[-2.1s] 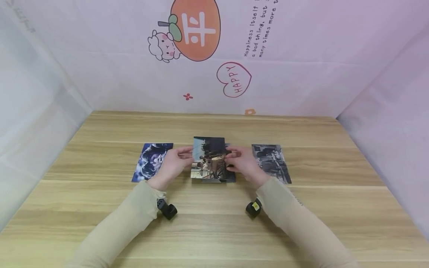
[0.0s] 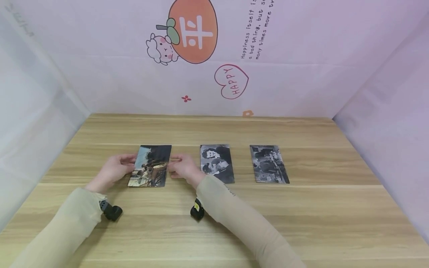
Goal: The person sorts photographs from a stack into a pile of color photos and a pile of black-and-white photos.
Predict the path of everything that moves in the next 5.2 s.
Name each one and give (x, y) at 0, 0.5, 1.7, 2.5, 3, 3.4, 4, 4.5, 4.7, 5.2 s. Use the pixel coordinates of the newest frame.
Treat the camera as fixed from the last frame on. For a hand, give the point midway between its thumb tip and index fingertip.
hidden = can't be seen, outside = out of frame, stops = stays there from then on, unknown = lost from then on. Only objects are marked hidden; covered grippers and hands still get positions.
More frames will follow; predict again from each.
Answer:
left hand: (140, 161) (140, 161) (164, 152) (194, 154) (202, 156) (205, 158) stops
right hand: (173, 163) (171, 163) (191, 155) (222, 158) (235, 156) (235, 157) unknown

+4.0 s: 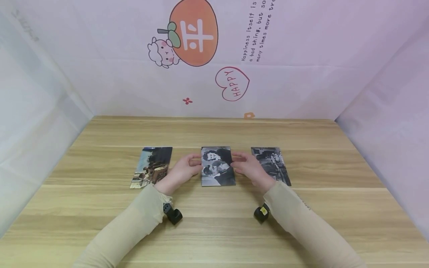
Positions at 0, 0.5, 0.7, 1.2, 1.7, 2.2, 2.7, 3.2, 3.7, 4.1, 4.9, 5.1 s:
black-and-white close-up photo of a couple: (218, 166) (218, 167) (218, 166) (218, 164) (219, 167) (223, 167) (237, 167) (249, 167) (262, 166) (266, 166) (271, 166) (271, 166)
left hand: (207, 161) (207, 162) (207, 161) (207, 162) (207, 165) (213, 164) (225, 163) (237, 163) (249, 163) (255, 163) (259, 165) (258, 165)

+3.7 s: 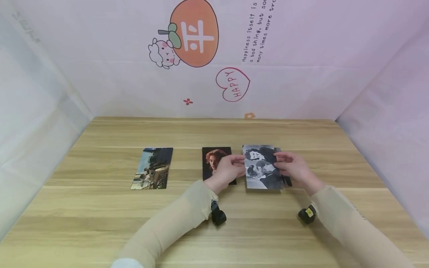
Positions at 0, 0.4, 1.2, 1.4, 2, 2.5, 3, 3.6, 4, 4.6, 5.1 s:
black-and-white close-up photo of a couple: (263, 167) (267, 166) (272, 166) stops
left hand: (250, 163) (255, 163) (259, 165) (259, 165) (258, 164) (248, 162) (236, 161) (221, 157) (211, 156) (205, 159) (206, 160)
right hand: (278, 159) (282, 160) (285, 160) (285, 161) (286, 155) (277, 156) (263, 158) (250, 157) (245, 157) (239, 160) (235, 162)

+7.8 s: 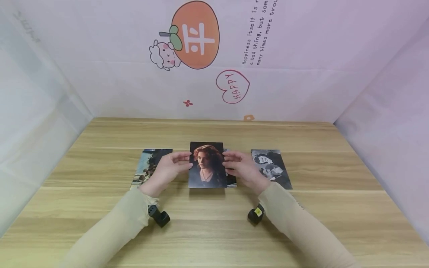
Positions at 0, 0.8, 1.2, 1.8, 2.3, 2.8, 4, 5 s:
color portrait photo of a red-haired woman: (206, 165) (173, 168) (159, 170) (152, 170) stops
left hand: (196, 159) (163, 163) (149, 165) (143, 166) (142, 165) (142, 164) (155, 157) (190, 161)
right hand: (228, 159) (194, 165) (181, 167) (174, 167) (171, 167) (169, 168) (188, 158) (220, 161)

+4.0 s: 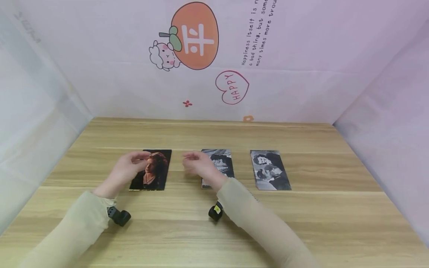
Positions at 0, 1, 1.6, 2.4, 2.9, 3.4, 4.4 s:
black-and-white photo of people by window blinds: (221, 166) (221, 166) (221, 166) (218, 168) (219, 168) (219, 166) (234, 170)
left hand: (154, 157) (189, 161) (205, 163) (207, 164) (208, 165) (208, 164) (220, 166)
right hand: (187, 159) (219, 161) (235, 159) (238, 159) (237, 160) (238, 159) (252, 161)

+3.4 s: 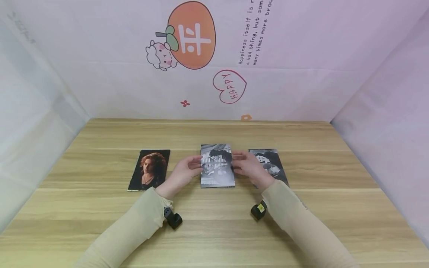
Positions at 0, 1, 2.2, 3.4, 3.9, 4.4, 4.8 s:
black-and-white photo of people by window blinds: (217, 165) (232, 169) (264, 165) stops
left hand: (206, 163) (219, 165) (251, 163) (256, 165) (247, 162) (232, 162) (224, 163)
right hand: (236, 158) (251, 160) (281, 159) (287, 159) (283, 156) (265, 159) (255, 159)

